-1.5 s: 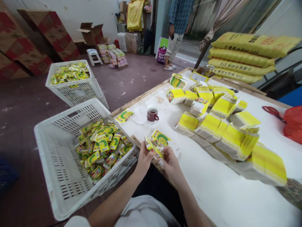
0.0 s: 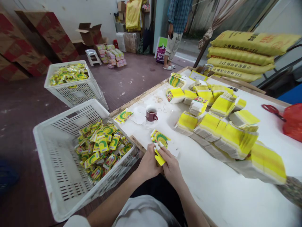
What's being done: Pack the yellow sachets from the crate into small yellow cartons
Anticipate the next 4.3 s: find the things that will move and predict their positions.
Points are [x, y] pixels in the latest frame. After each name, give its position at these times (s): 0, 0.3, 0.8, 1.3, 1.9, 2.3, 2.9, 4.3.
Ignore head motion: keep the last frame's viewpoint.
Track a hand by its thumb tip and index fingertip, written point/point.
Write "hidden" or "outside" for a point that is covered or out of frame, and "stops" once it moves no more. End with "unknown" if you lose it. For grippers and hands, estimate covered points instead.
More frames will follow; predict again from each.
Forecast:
small yellow carton: [159, 156] [158, 157] [131, 143] hidden hidden hidden hidden hidden
small yellow carton: [160, 137] [160, 137] [160, 137] [161, 140] [148, 150] [157, 154] [165, 164] hidden
right hand: [163, 160]/[157, 149] [165, 163]/[157, 157] [166, 148]/[167, 142] [167, 148]/[167, 144] [151, 162]/[157, 156] [165, 153]/[163, 152] [165, 153]/[160, 145] [167, 149]/[168, 146]

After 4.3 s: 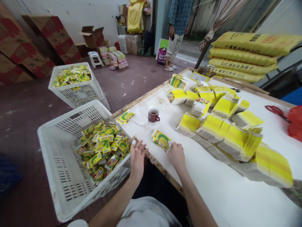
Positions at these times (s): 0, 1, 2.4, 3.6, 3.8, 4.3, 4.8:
small yellow carton: [161, 140] [162, 139] [158, 149] [161, 156] [163, 155] [163, 161] hidden
left hand: [135, 146]/[136, 141] [155, 149]/[152, 147] unknown
right hand: [168, 149]/[170, 146] [169, 148]/[171, 144] [160, 158]/[162, 155] [162, 162]/[157, 148] [168, 159]/[160, 149] [166, 164]/[161, 157] [169, 147]/[170, 143]

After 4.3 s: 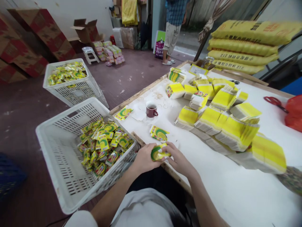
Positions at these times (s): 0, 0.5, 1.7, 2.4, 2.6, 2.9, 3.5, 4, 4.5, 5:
small yellow carton: [159, 133] [160, 134] [154, 144] [159, 146] [159, 147] [160, 145] [160, 147] [159, 150] hidden hidden
left hand: [162, 160]/[160, 147] [132, 139]/[136, 139] [151, 141]/[156, 138] [154, 141]/[154, 140] [157, 151]/[152, 133] [164, 159]/[160, 139] [162, 157]/[161, 141] [159, 158]/[159, 146] [137, 140]/[140, 140] [150, 141]/[147, 139]
right hand: [164, 157]/[160, 150] [168, 141]/[169, 138] [162, 152]/[163, 148] [166, 148]/[164, 146] [170, 147]/[165, 148] [166, 148]/[171, 135] [161, 153]/[158, 141] [165, 155]/[159, 152] [163, 140]/[164, 136] [164, 141]/[166, 136]

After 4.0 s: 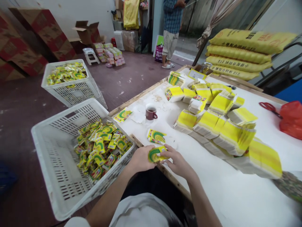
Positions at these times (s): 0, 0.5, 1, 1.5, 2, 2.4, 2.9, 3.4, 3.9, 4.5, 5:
small yellow carton: [157, 137] [157, 137] [157, 137] [150, 139] [155, 142] [160, 146] [163, 156] [160, 153] [158, 155] hidden hidden
small yellow carton: hidden hidden hidden [157, 136] [157, 136] [157, 136] [157, 136] [157, 136] [157, 136] [157, 137] [152, 142]
left hand: [157, 163]/[158, 150] [136, 143]/[138, 143] [149, 144]/[146, 143] [148, 143]/[151, 142] unknown
right hand: [163, 159]/[157, 156] [162, 144]/[162, 140] [162, 145]/[164, 140] [158, 152]/[160, 150] [155, 153]/[156, 147] [167, 152]/[161, 150] [162, 151]/[156, 144] [162, 158]/[155, 147] [165, 160]/[157, 158] [163, 144]/[163, 140] [159, 151]/[161, 149]

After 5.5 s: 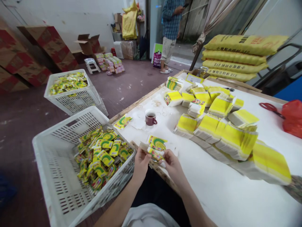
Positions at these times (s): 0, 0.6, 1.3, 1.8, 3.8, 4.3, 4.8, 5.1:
small yellow carton: [154, 153] [162, 159] [162, 160] [157, 161] hidden hidden hidden hidden
small yellow carton: [158, 143] [158, 143] [158, 143] [158, 143] [159, 151] [159, 160] stops
left hand: [151, 153]/[150, 148] [163, 171]/[162, 152] [165, 172]/[164, 158] [161, 171]/[158, 154] [149, 155]/[147, 144] [166, 169]/[159, 150] [162, 168]/[159, 153] [159, 167]/[157, 154]
right hand: [157, 160]/[162, 159] [167, 157]/[174, 146] [160, 161]/[158, 153] [165, 165]/[157, 161] [169, 156]/[166, 154] [166, 153]/[169, 143] [158, 164]/[153, 153] [162, 164]/[157, 151]

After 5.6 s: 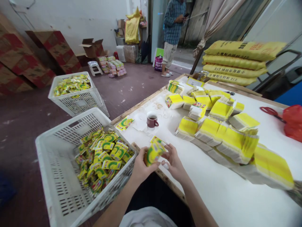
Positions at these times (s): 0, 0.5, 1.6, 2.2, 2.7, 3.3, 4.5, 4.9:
small yellow carton: [158, 144] [158, 144] [145, 156] [159, 161] [163, 167] [157, 163] hidden hidden
left hand: [157, 160]/[151, 148] [145, 151]/[146, 151] [141, 149]/[148, 153] [163, 178]/[158, 152] [166, 175]/[161, 156] [158, 171]/[155, 157] unknown
right hand: [161, 158]/[164, 144] [163, 152]/[165, 148] [149, 172]/[155, 165] [164, 166]/[160, 167] [164, 156]/[164, 148] [161, 170]/[154, 158] [167, 156]/[164, 152] [165, 156]/[163, 152]

